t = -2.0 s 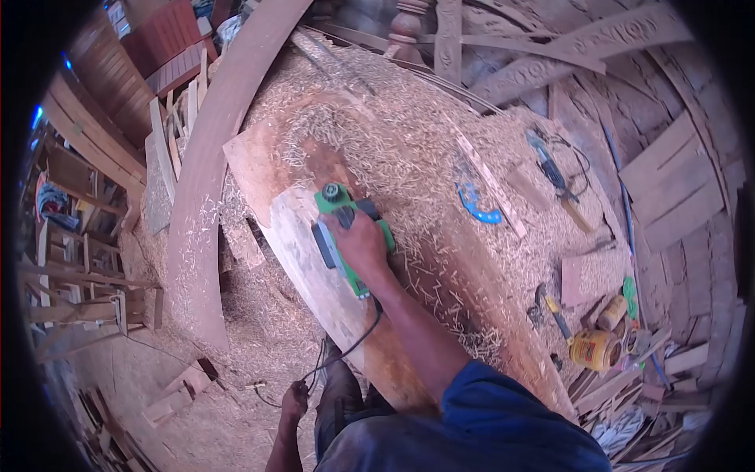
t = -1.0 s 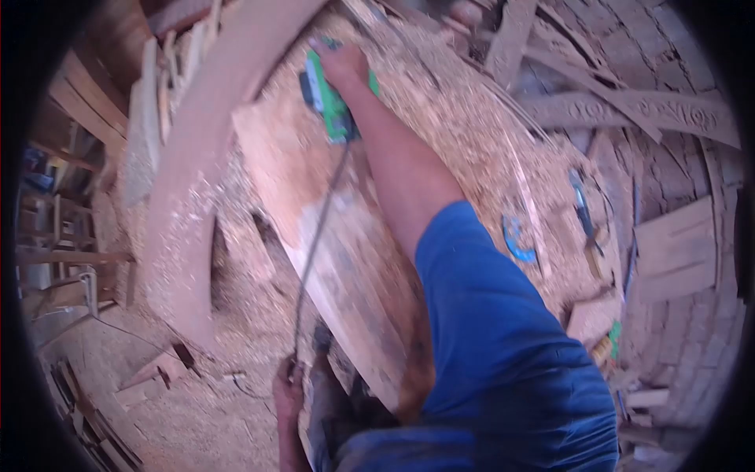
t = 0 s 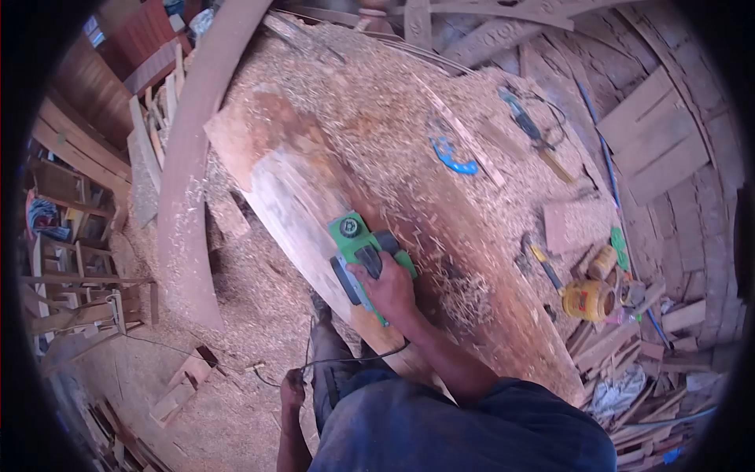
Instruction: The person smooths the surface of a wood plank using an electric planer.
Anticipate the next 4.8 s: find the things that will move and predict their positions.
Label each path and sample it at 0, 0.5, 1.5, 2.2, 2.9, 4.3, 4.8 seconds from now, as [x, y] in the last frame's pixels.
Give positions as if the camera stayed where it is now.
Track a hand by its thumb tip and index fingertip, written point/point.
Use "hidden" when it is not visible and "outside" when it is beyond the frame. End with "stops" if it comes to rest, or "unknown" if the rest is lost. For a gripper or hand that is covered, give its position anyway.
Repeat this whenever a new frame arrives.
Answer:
green electric planer: [368, 264] [297, 159] [248, 82] [400, 268] [512, 440] [478, 437] [484, 440]
black power cord: [340, 361] [324, 317] [273, 212] [300, 352] hidden hidden hidden
left hand: [299, 371]/[301, 371] [276, 323]/[280, 325] [242, 263]/[243, 263] [290, 346]/[284, 331] [488, 368]/[498, 356] [550, 417]/[552, 412] [546, 435]/[548, 430]
right hand: [348, 267]/[374, 263] [274, 146]/[302, 153] [228, 65]/[247, 77] [381, 284]/[396, 275] [494, 431]/[501, 431] [469, 430]/[476, 429] [474, 441]/[481, 438]

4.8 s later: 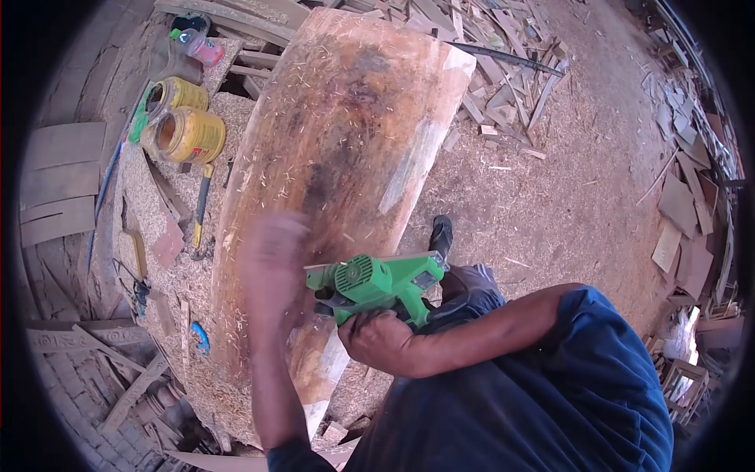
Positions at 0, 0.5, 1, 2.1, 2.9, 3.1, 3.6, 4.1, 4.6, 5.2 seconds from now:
green electric planer: [373, 286] [387, 278] [409, 255] [429, 62] [467, 19] [458, 26] [438, 52] [376, 194] [337, 283] [312, 349]
black power cord: hidden hidden hidden hidden [450, 218] [450, 218] [450, 218] [450, 218] [413, 173] [412, 231]
left hand: [300, 234]/[299, 212] [342, 254]/[341, 247] [298, 247]/[283, 234] [276, 312]/[256, 326] [371, 236]/[364, 292] [368, 236]/[378, 238] [373, 248]/[373, 235] [399, 287]/[382, 247] [425, 171]/[414, 173] [455, 242]/[448, 256]
right hand: [361, 335]/[359, 317] [363, 331]/[361, 311] [396, 300]/[401, 275] [426, 51]/[441, 54] [504, 20]/[480, 10] [492, 23]/[466, 16] [470, 48]/[443, 39] [396, 201]/[381, 177] [348, 307]/[337, 276] [317, 378]/[310, 345]

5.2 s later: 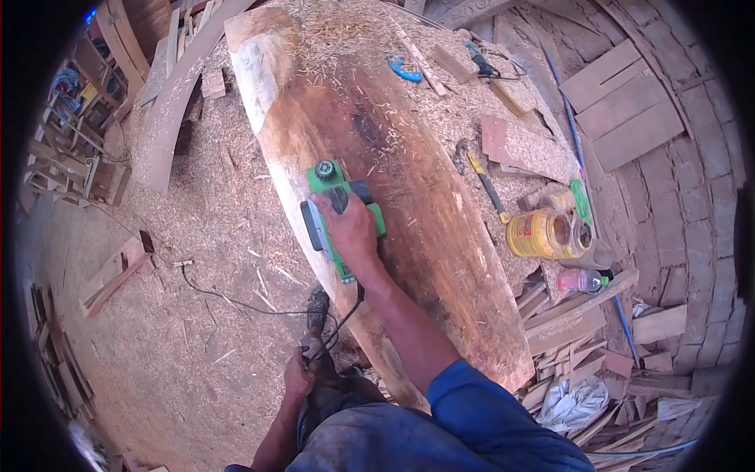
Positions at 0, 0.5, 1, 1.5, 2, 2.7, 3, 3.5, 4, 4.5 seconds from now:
green electric planer: [341, 215] [305, 132] [302, 126] [420, 390] [449, 462] [435, 433] [418, 405] [369, 304] [318, 200] [283, 105]
black power cord: [336, 328] [311, 270] [297, 277] [293, 385] [319, 398] [305, 403] [285, 388] [255, 340] [243, 303] [226, 277]
left hand: [314, 364]/[305, 350] [300, 327]/[291, 315] [284, 354]/[280, 347] [305, 412]/[302, 410] [334, 440]/[339, 430] [300, 428]/[296, 422] [275, 419]/[273, 415] [250, 380]/[248, 376] [236, 343]/[235, 342] [228, 332]/[229, 329]
right hand: [314, 196]/[340, 207] [279, 105]/[306, 121] [278, 94]/[298, 110] [411, 407]/[428, 386] outside/[455, 469] [416, 451]/[429, 436] [397, 421]/[408, 409] [329, 309]/[348, 307] [274, 189]/[299, 201] [248, 85]/[265, 100]

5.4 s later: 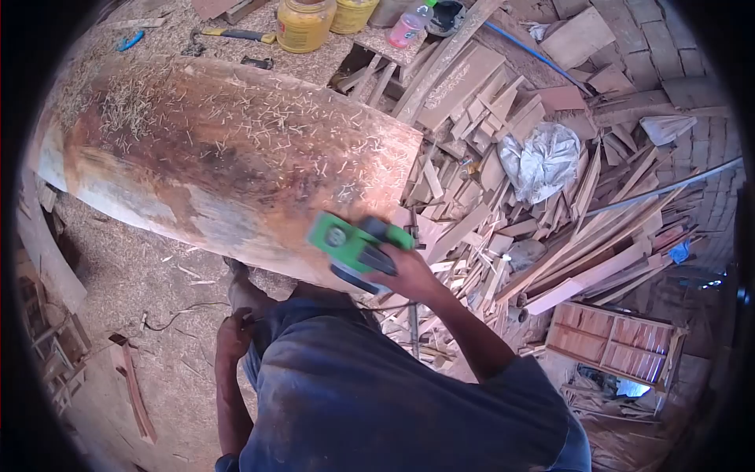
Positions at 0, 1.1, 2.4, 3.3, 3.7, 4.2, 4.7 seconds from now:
green electric planer: [357, 249] [224, 182] [76, 119] [376, 267] [360, 266] [230, 207] [122, 159]
black power cord: [265, 315] [249, 311] [120, 208] [306, 328] [294, 327] [259, 301] [208, 274]
left hand: [253, 327]/[249, 310] [229, 346]/[219, 335] [136, 278]/[139, 278] [278, 338]/[270, 321] [266, 340]/[259, 324] [236, 343]/[229, 335] [193, 322]/[196, 326]
right hand: [364, 280]/[376, 250] [211, 200]/[238, 185] [56, 120]/[72, 115] [386, 301]/[396, 275] [367, 298]/[380, 272] [221, 231]/[247, 208] [103, 171]/[127, 155]

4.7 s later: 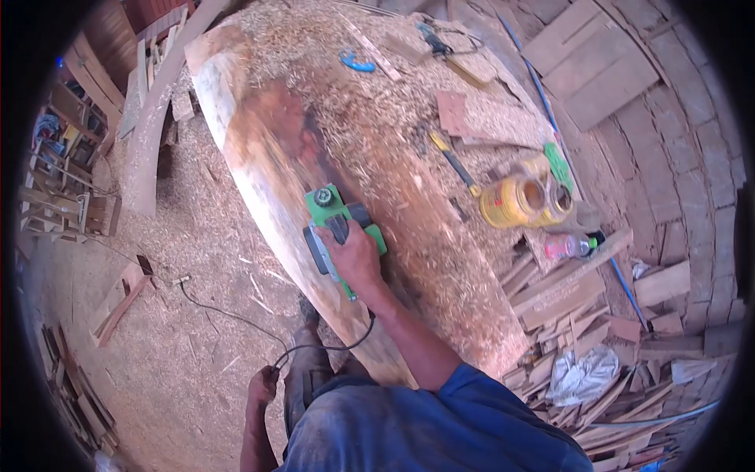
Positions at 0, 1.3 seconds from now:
green electric planer: [341, 236] [405, 356]
black power cord: [316, 347] [335, 393]
left hand: [277, 372]/[275, 373] [297, 396]/[296, 391]
right hand: [317, 230]/[343, 231] [394, 371]/[411, 351]

